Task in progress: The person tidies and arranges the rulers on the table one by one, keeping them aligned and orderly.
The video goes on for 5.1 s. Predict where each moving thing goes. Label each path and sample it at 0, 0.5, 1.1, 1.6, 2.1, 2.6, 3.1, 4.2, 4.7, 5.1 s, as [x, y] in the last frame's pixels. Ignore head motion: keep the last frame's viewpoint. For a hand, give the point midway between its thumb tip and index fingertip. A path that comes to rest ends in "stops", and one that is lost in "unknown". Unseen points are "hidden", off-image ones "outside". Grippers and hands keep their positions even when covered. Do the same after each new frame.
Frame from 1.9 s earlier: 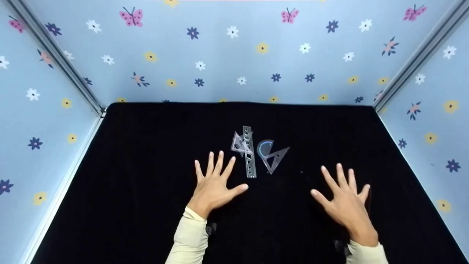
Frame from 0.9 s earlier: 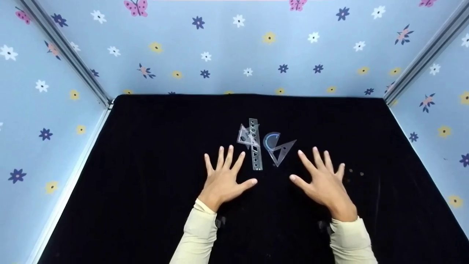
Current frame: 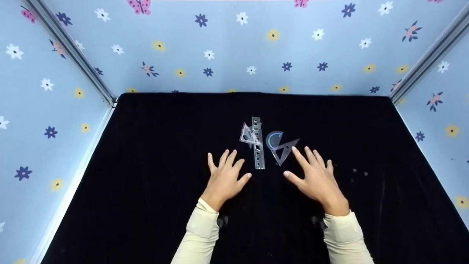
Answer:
left hand: [241, 163] [239, 165] [239, 164] [238, 163] [238, 163] [236, 160] [240, 151] [248, 133] [251, 134] [250, 129]
right hand: [284, 156] [278, 154] [273, 155] [266, 156] [263, 161] [261, 163] stops

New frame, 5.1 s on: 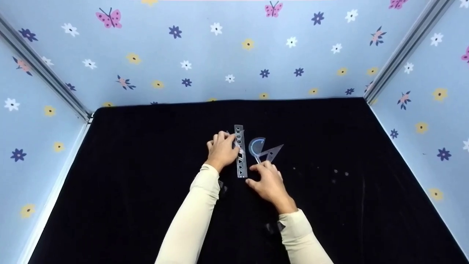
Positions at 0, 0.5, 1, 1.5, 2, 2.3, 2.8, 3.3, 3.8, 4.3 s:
left hand: [232, 137] [233, 136] [232, 136] [232, 136] [229, 137] [230, 138] [228, 137] [226, 137] [225, 137] [221, 131]

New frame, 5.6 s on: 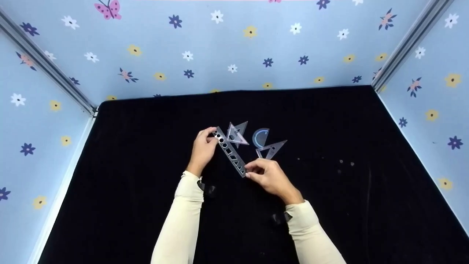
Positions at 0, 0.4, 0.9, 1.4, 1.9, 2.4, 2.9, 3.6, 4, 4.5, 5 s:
straight stencil ruler: [230, 152] [226, 156] [220, 161] [217, 168] [214, 172] [209, 176] stops
left hand: [212, 130] [207, 134] [201, 138] [199, 142] [197, 144] [193, 147] [193, 146] [192, 145] [194, 146] [193, 146] [192, 149]
right hand: [240, 168] [236, 173] [227, 179] [221, 189] [218, 196] [211, 200] [204, 200] stops

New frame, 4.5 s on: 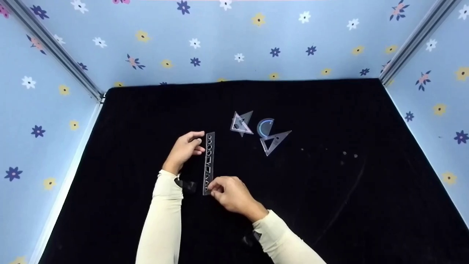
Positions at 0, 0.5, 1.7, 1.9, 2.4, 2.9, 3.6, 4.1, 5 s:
left hand: [198, 133] [197, 136] [192, 137] [193, 138] [194, 138] [194, 137] [194, 138] [193, 137] [209, 134]
right hand: [206, 188] [206, 187] [206, 186] [207, 185] [208, 184] [210, 178] [239, 160] [268, 144] [277, 143]

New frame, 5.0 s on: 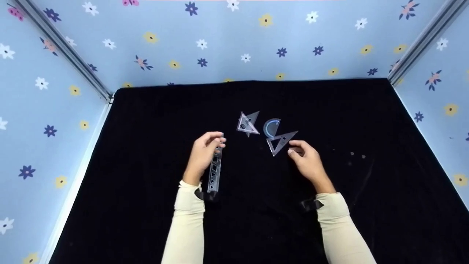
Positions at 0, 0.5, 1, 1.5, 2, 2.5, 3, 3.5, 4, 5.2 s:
left hand: [216, 134] [237, 138] [251, 142] [258, 142] [261, 145] stops
right hand: [284, 143] [286, 143] [286, 143] [286, 143] [287, 143] [289, 136] [292, 131] [292, 130] [291, 130] [298, 130]

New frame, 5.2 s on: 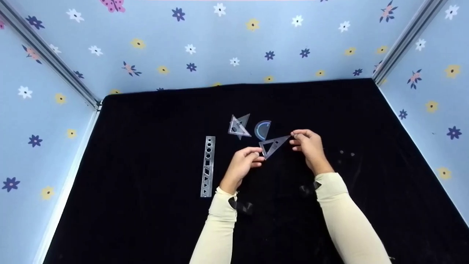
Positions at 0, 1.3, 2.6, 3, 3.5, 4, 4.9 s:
long clear purple set square: [273, 146] [261, 151] [247, 163] [245, 169] [239, 170] [236, 173] [235, 174]
left hand: [255, 149] [245, 153] [227, 164] [225, 172] [219, 171] [216, 171] [213, 172]
right hand: [289, 131] [284, 143] [270, 158] [269, 163] [264, 167] [260, 172] [258, 174]

